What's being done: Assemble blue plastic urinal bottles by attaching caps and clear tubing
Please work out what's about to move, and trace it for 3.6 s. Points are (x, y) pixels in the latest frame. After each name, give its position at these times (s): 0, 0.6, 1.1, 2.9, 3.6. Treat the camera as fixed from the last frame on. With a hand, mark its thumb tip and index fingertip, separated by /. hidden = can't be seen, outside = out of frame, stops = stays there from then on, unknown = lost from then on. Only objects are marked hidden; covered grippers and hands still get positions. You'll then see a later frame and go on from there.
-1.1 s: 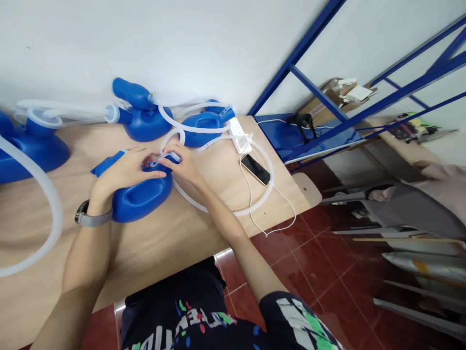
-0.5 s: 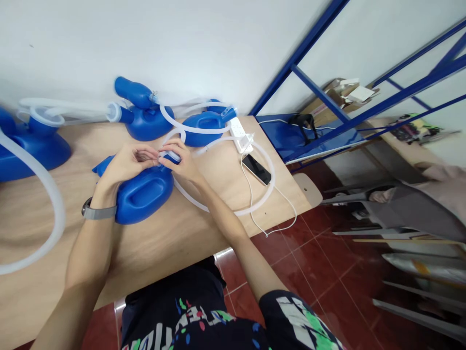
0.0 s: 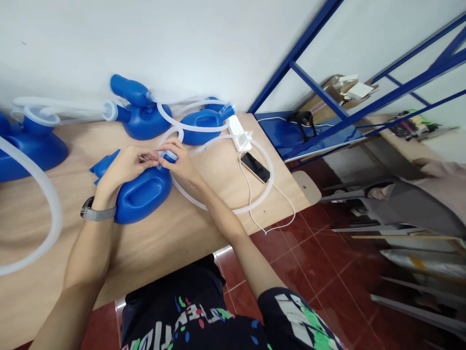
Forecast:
blue oval urinal tank: (143, 194) (144, 195) (145, 195) (154, 197) (154, 197)
blue urinal bottle with handle: (105, 164) (105, 164) (105, 164) (125, 134) (143, 144)
long clear tube with cap: (239, 211) (238, 211) (238, 211) (248, 194) (252, 195)
left hand: (160, 164)/(159, 165) (161, 170)/(157, 164) (156, 167)/(158, 164) (161, 187)/(64, 105) (168, 187)/(110, 133)
right hand: (155, 158)/(154, 152) (154, 158)/(155, 154) (157, 158)/(157, 154) (184, 154)/(181, 153) (189, 142)/(196, 150)

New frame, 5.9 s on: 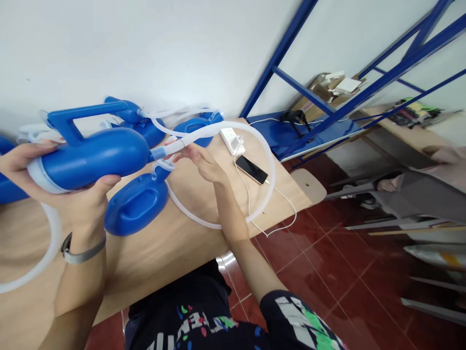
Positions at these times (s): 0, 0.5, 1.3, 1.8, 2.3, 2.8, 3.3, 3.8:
blue oval urinal tank: (137, 205) (137, 205) (137, 205) (137, 205) (137, 205) (137, 205) (135, 205) (143, 221)
blue urinal bottle with handle: (103, 159) (93, 156) (105, 158) (107, 158) (108, 158) (111, 158) (74, 154) (114, 196)
long clear tube with cap: (253, 216) (252, 216) (250, 219) (250, 213) (251, 216) (251, 218) (243, 216) (230, 164)
right hand: (187, 147)/(163, 154) (176, 156)/(166, 163) (162, 167)/(160, 173) (158, 172)/(160, 180) (158, 161)/(160, 172) (160, 164)/(157, 171) (159, 175)/(151, 160) (158, 187)/(150, 162)

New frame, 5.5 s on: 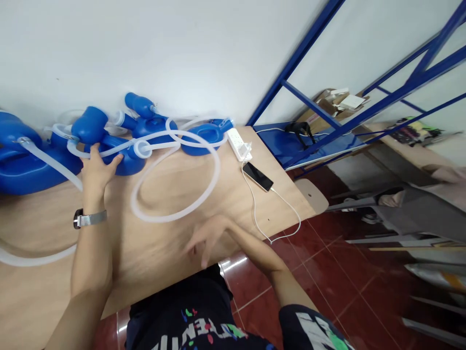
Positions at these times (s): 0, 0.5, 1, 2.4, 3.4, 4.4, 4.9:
long clear tube with cap: (178, 215) (166, 219) (166, 219) hidden (109, 252) (102, 269) (98, 279)
blue oval urinal tank: (203, 138) (203, 136) hidden (225, 187) (218, 179) stops
clear tube with cap and small blue cup: hidden hidden hidden hidden (191, 132) (184, 137) (181, 140)
left hand: (126, 153)/(98, 143) (120, 157)/(97, 142) (218, 246)/(226, 219) unknown
right hand: (198, 258)/(181, 252) (193, 148)/(201, 129) unknown

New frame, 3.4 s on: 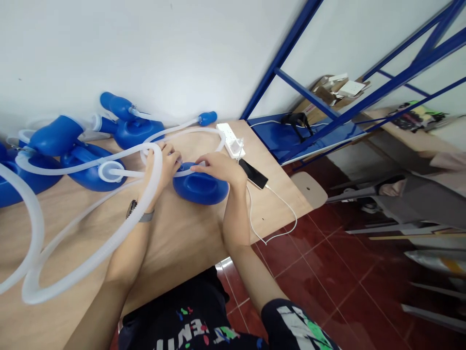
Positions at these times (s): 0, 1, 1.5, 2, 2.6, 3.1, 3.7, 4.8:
long clear tube with cap: (73, 278) (60, 302) (51, 318) (61, 317) stops
clear tube with cap and small blue cup: (175, 133) (167, 139) (164, 142) (155, 154) (162, 151) stops
white plastic ring: hidden hidden (170, 169) (179, 164) (182, 164) (186, 166) (186, 167) (181, 165)
right hand: (189, 166)/(195, 165) (177, 178)/(174, 165) (179, 178)/(178, 170) (187, 174)/(185, 163) (186, 174)/(186, 162) (187, 178)/(185, 166) (188, 178)/(184, 169) (182, 175)/(183, 165)

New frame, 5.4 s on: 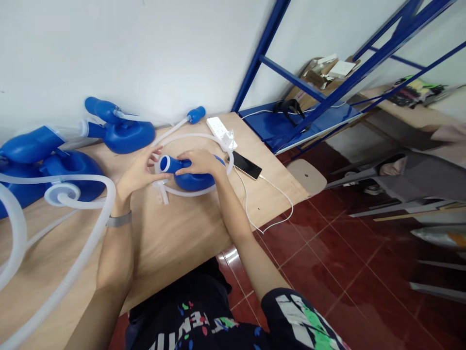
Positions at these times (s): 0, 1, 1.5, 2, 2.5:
blue oval urinal tank: (196, 176) (196, 176) (198, 175) (207, 167) (211, 166)
clear tube with cap and small blue cup: (153, 149) (153, 149) (153, 149) (154, 150) (148, 161)
white plastic ring: (165, 163) (165, 164) (159, 163) (179, 172) (179, 172)
left hand: (172, 174)/(164, 153) (172, 169)/(161, 162) (167, 165)/(155, 165) (159, 152)/(162, 155) (151, 170)/(147, 160)
right hand: (174, 173)/(176, 163) (174, 175)/(174, 163) (175, 169)/(177, 160) (185, 152)/(192, 149) (191, 146)/(200, 144)

